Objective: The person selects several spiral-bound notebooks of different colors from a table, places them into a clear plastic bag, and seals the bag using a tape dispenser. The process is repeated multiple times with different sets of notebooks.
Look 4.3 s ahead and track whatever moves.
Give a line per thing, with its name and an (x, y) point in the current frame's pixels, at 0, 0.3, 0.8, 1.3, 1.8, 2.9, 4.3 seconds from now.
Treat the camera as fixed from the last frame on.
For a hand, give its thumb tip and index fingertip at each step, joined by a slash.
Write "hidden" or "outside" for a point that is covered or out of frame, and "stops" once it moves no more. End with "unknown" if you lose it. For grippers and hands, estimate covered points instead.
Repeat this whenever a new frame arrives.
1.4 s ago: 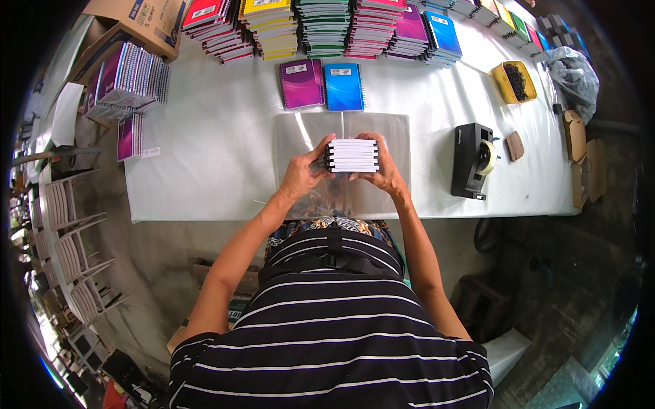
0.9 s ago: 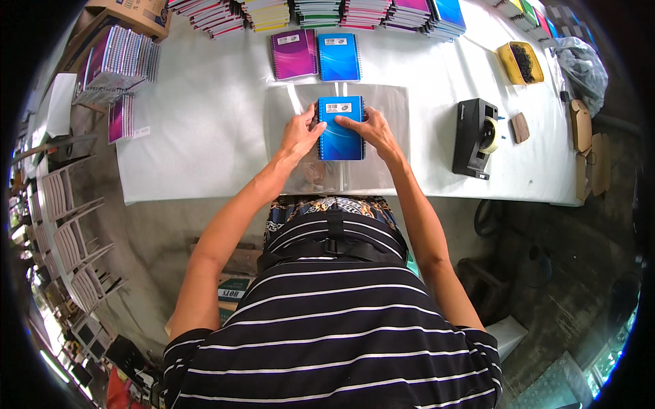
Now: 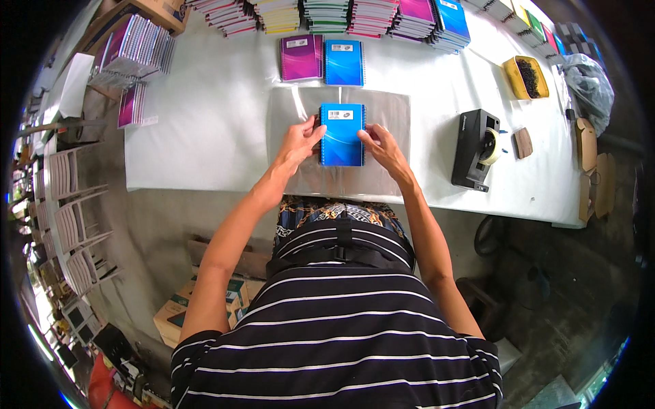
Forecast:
clear plastic wrapping sheet: (339, 142) (339, 142) (336, 143) (332, 142) (335, 141) (322, 146) (331, 140)
left hand: (323, 129)/(318, 121) (294, 141)/(301, 124) (316, 140)/(309, 115) (328, 134)/(323, 118) (330, 133)/(326, 117) (352, 135)/(330, 106) (337, 139)/(319, 109)
right hand: (359, 132)/(363, 132) (403, 149)/(419, 148) (410, 154)/(421, 159) (405, 158)/(418, 160) (403, 157)/(417, 162) (335, 171)/(336, 168) (347, 94)/(347, 88)

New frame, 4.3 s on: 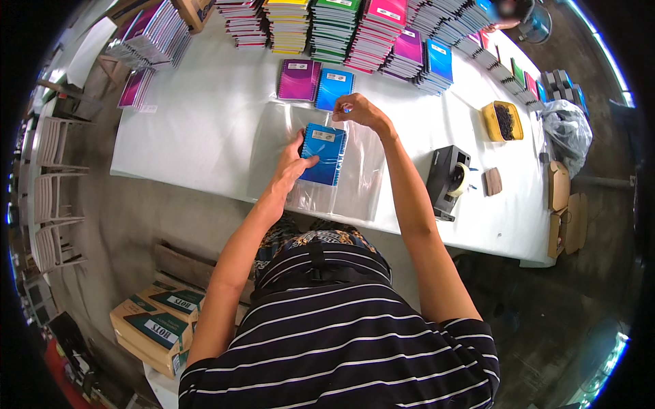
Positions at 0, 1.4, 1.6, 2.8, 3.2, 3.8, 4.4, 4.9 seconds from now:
left hand: (317, 159)/(306, 129) (274, 174)/(274, 154) (265, 183)/(252, 154) (319, 145)/(336, 152) (322, 151)/(341, 150) (326, 153)/(343, 151) (318, 145)/(364, 120) (314, 145)/(362, 115)
right hand: (333, 119)/(334, 114) (325, 175)/(317, 169) (325, 174)/(319, 169) (315, 167)/(318, 165) (348, 187)/(327, 166) (344, 191)/(321, 164) (454, 209)/(457, 209) (450, 227)/(447, 225)

